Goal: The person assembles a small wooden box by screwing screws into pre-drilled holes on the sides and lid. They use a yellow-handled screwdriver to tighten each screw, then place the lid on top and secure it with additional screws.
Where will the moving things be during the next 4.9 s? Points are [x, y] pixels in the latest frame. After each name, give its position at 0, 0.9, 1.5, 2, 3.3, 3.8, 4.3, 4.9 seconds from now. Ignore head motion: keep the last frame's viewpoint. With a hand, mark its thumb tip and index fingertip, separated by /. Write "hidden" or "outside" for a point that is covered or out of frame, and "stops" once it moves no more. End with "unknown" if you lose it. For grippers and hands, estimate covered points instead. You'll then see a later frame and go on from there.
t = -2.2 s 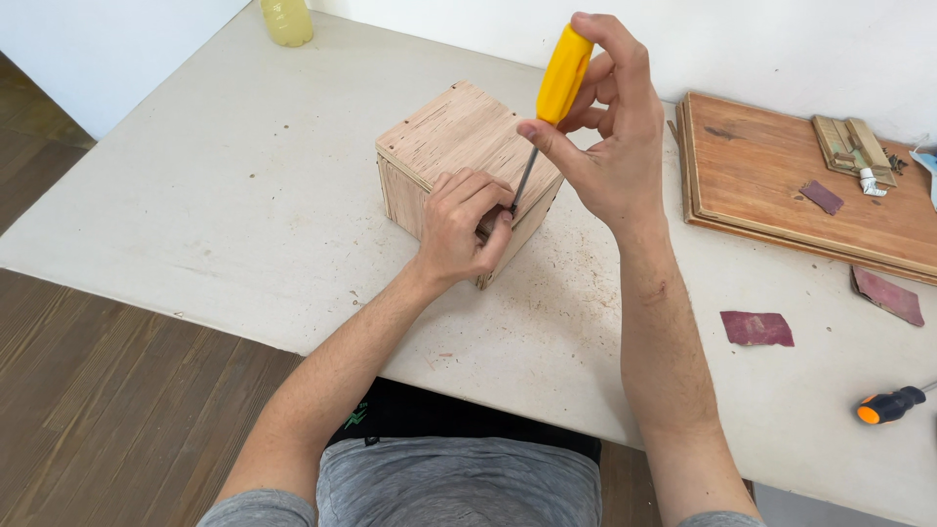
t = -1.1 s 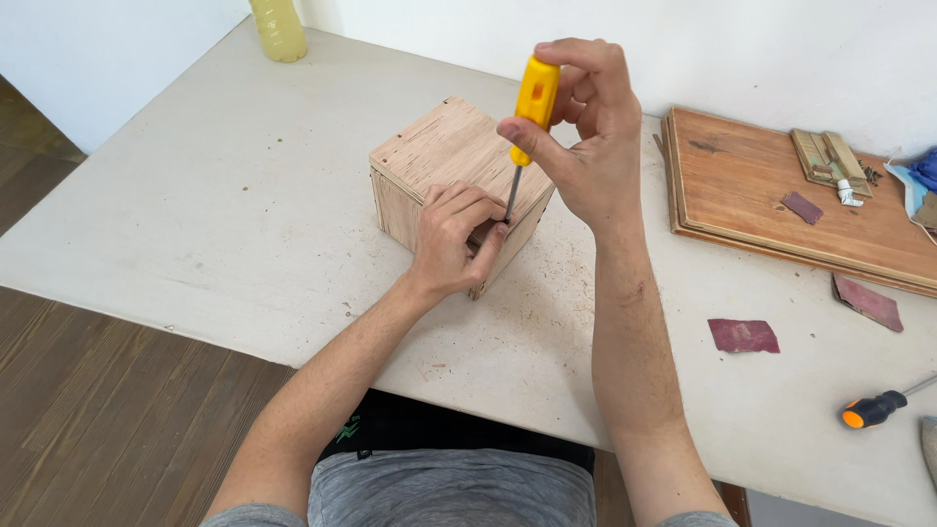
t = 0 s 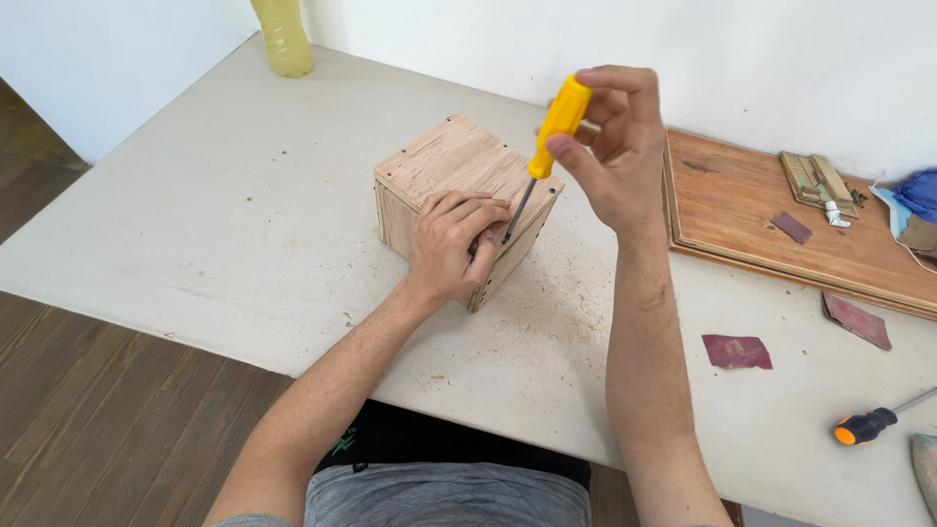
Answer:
right hand: [548, 135]/[592, 82] [541, 145]/[578, 103] [554, 143]/[578, 106] [553, 137]/[571, 99] [529, 145]/[580, 100] [530, 137]/[577, 99] [542, 149]/[579, 108] [560, 138]/[571, 111]

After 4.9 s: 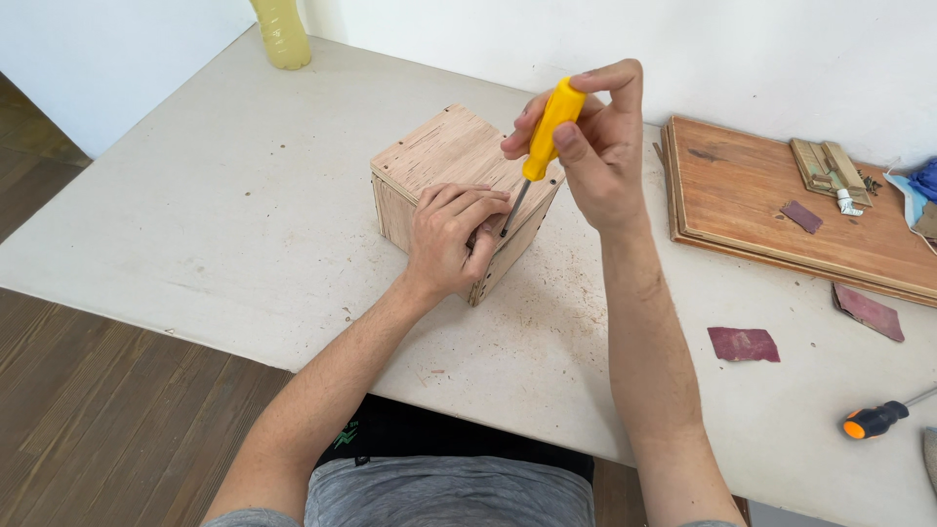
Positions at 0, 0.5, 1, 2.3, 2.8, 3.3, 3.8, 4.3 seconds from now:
yellow-handled screwdriver: [542, 152] [551, 150] [543, 155] [558, 156] [532, 151] [533, 150] [539, 153] [569, 123]
small black screw: [502, 234] [501, 233] [500, 232] [492, 233] [497, 233] [488, 233] [483, 236] hidden
left hand: [487, 225]/[508, 212] [485, 227]/[508, 211] [486, 225]/[509, 210] [486, 229]/[508, 213] [488, 224]/[508, 210] [488, 224]/[508, 210] [421, 209]/[434, 164] [496, 214]/[479, 198]
right hand: [558, 123]/[570, 95] [560, 112]/[572, 89] [544, 129]/[547, 95] [568, 136]/[584, 111] [515, 120]/[528, 88] [516, 125]/[535, 92] [527, 132]/[545, 94] [550, 85]/[588, 36]

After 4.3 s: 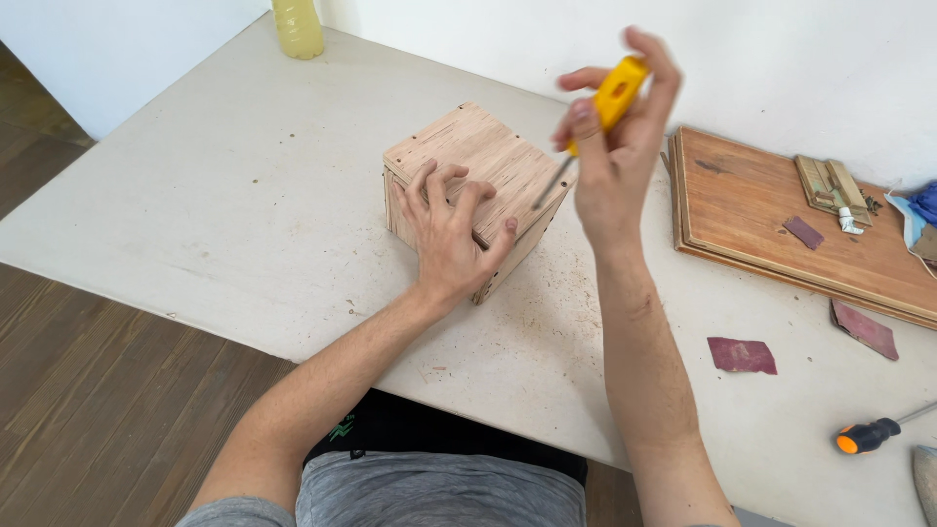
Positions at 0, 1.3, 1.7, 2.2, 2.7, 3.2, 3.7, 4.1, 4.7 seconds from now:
yellow-handled screwdriver: [590, 129] [567, 195] [561, 206] [580, 178] [552, 207] [549, 208] [626, 160] [621, 158] [581, 185]
small wooden box: [476, 198] [439, 187] [441, 195] [479, 209] [475, 207] [474, 206] [481, 210] stops
small black screw: hidden hidden hidden [536, 190] [511, 218] [514, 218] hidden hidden hidden
left hand: [508, 216]/[491, 198] [503, 234]/[505, 193] [454, 242]/[479, 218] [485, 235]/[499, 222] [488, 187]/[508, 180] [488, 188]/[506, 183] [515, 223]/[514, 218] stops
right hand: [573, 90]/[614, 44] [531, 204]/[537, 197] [533, 201]/[541, 190] [532, 180]/[531, 163] [514, 222]/[512, 211] [520, 225]/[512, 215] [581, 142]/[580, 145] [578, 133]/[580, 145] [549, 219]/[552, 172]

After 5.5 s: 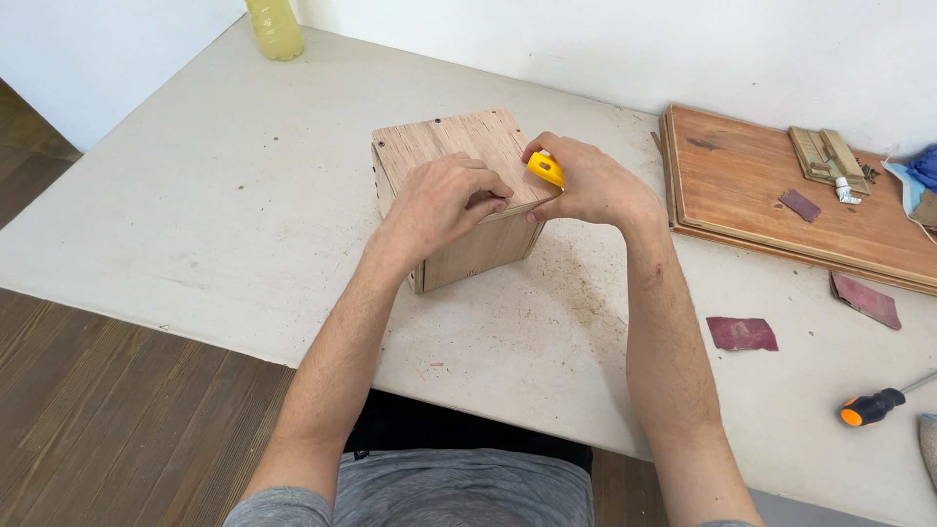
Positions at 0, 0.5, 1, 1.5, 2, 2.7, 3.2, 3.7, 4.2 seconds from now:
yellow-handled screwdriver: [553, 174] [552, 174] [551, 174] [552, 175] [552, 175] [574, 174] [574, 178] [547, 161] [565, 166]
small wooden box: [464, 199] [464, 198] [464, 198] [464, 200] [464, 199] [465, 199] [462, 198] [443, 193] [447, 192]
left hand: [500, 207]/[505, 204] [495, 211]/[515, 216] [493, 211]/[504, 204] [492, 218]/[506, 212] [491, 213]/[505, 208] [498, 203]/[511, 196] [483, 159]/[469, 167] [379, 124]/[379, 142] [371, 100]/[379, 124]
right hand: [531, 227]/[524, 160] [529, 229]/[524, 161] [530, 229]/[526, 161] [529, 229]/[525, 161] [531, 229]/[527, 162] [552, 222]/[545, 160] [558, 221]/[555, 187] [529, 189]/[511, 174] [525, 192]/[521, 144]

